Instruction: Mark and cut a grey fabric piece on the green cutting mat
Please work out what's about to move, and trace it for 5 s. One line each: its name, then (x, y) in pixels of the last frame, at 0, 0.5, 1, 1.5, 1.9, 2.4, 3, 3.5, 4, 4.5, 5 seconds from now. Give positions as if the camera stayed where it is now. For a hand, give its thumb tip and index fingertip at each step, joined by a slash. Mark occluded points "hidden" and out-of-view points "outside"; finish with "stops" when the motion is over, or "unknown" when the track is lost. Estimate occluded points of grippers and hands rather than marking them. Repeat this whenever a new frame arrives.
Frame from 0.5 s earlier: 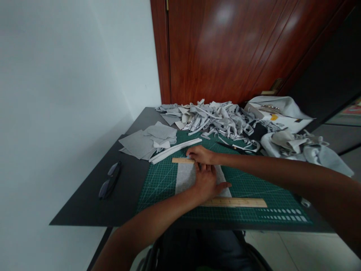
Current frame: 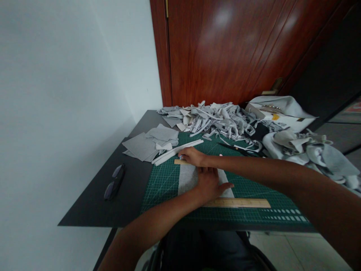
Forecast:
blue tailor's chalk: (181, 157) (184, 158) (196, 158) (210, 158) (222, 159) (210, 158) (189, 158) (180, 158) (197, 158) (214, 158) (223, 153)
right hand: (182, 158)/(178, 159) (185, 159)/(182, 162) (197, 158)/(195, 162) (210, 160)/(210, 164) (224, 160)/(221, 162) (211, 159)/(209, 162) (190, 158)/(187, 161) (181, 159)/(177, 160) unknown

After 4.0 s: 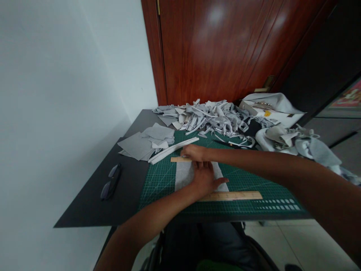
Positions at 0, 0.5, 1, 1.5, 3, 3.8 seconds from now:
short wooden ruler: (203, 160) (203, 160) (203, 160) (203, 160) (201, 159) (206, 152)
blue tailor's chalk: (193, 155) (210, 155) (218, 150) (233, 142) hidden hidden
left hand: (228, 179)/(209, 159) (229, 180)/(210, 162) (229, 180)/(210, 161) (227, 180)/(210, 162) (219, 173)/(212, 161) (220, 175)/(211, 159)

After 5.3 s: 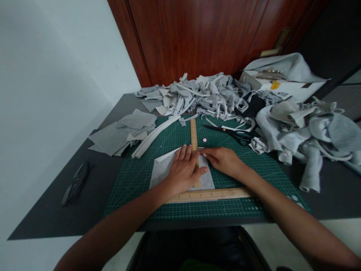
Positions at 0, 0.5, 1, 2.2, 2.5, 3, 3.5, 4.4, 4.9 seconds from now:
left hand: (207, 169)/(199, 152) (204, 164)/(200, 153) (200, 163)/(198, 150) (208, 169)/(199, 148) (208, 169)/(200, 148) (208, 170)/(200, 148) stops
right hand: (205, 155)/(200, 155) (206, 149)/(200, 145) (205, 149)/(200, 144) (203, 151)/(197, 146) (203, 152)/(199, 146) (204, 152)/(199, 146) (210, 144)/(207, 137) (206, 139)/(208, 140) (206, 140)/(208, 140)

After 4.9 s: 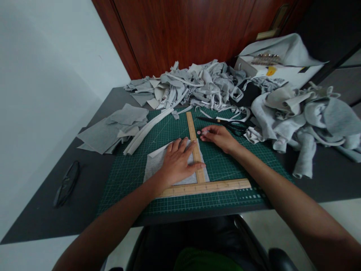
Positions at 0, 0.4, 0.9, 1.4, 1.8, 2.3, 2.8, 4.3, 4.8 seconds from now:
blue tailor's chalk: (204, 133) (205, 133) (205, 132) (202, 132) (201, 138) (200, 137) stops
right hand: (199, 133)/(202, 132) (200, 135)/(201, 131) (199, 134)/(202, 130) (199, 135)/(198, 131) (199, 138)/(195, 136) (199, 136)/(194, 138) (199, 136)/(194, 138) stops

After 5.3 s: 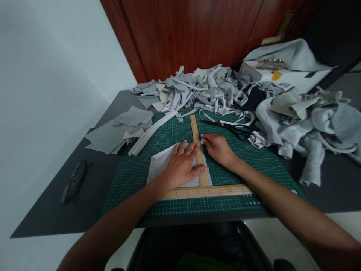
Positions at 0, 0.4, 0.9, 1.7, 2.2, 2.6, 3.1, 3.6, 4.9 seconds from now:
blue tailor's chalk: (202, 142) (202, 142) (202, 142) (205, 151) (205, 147) (205, 150) (209, 168) (206, 157) (210, 180)
right hand: (204, 139)/(198, 140) (203, 141)/(199, 142) (204, 141)/(200, 142) (206, 151)/(203, 154) (207, 147)/(203, 147) (206, 151)/(203, 152) (210, 170)/(209, 171) (208, 157)/(206, 156) (215, 184)/(216, 184)

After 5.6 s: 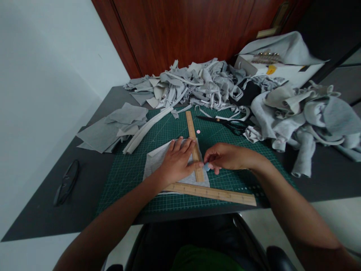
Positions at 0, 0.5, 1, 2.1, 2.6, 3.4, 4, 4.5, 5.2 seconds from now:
long wooden ruler: (199, 191) (199, 191) (199, 191) (199, 191) (199, 191) (236, 196) (221, 116) (217, 118) (212, 120)
blue tailor's chalk: (207, 167) (206, 166) (206, 169) (210, 132) (221, 153) hidden hidden hidden (214, 135)
left hand: (203, 164)/(196, 142) (202, 163)/(196, 142) (202, 163)/(196, 142) (200, 163)/(194, 142) (196, 164)/(194, 144) (198, 166)/(195, 143) (198, 169)/(195, 145) (200, 179)/(198, 148) (203, 185)/(199, 151)
right hand: (209, 169)/(207, 169) (208, 166)/(206, 169) (207, 171)/(207, 174) (208, 131)/(206, 127) (206, 167)/(208, 157) (275, 221)/(283, 225) (228, 121)/(231, 129) (228, 125)/(230, 127) (202, 133)/(206, 138)

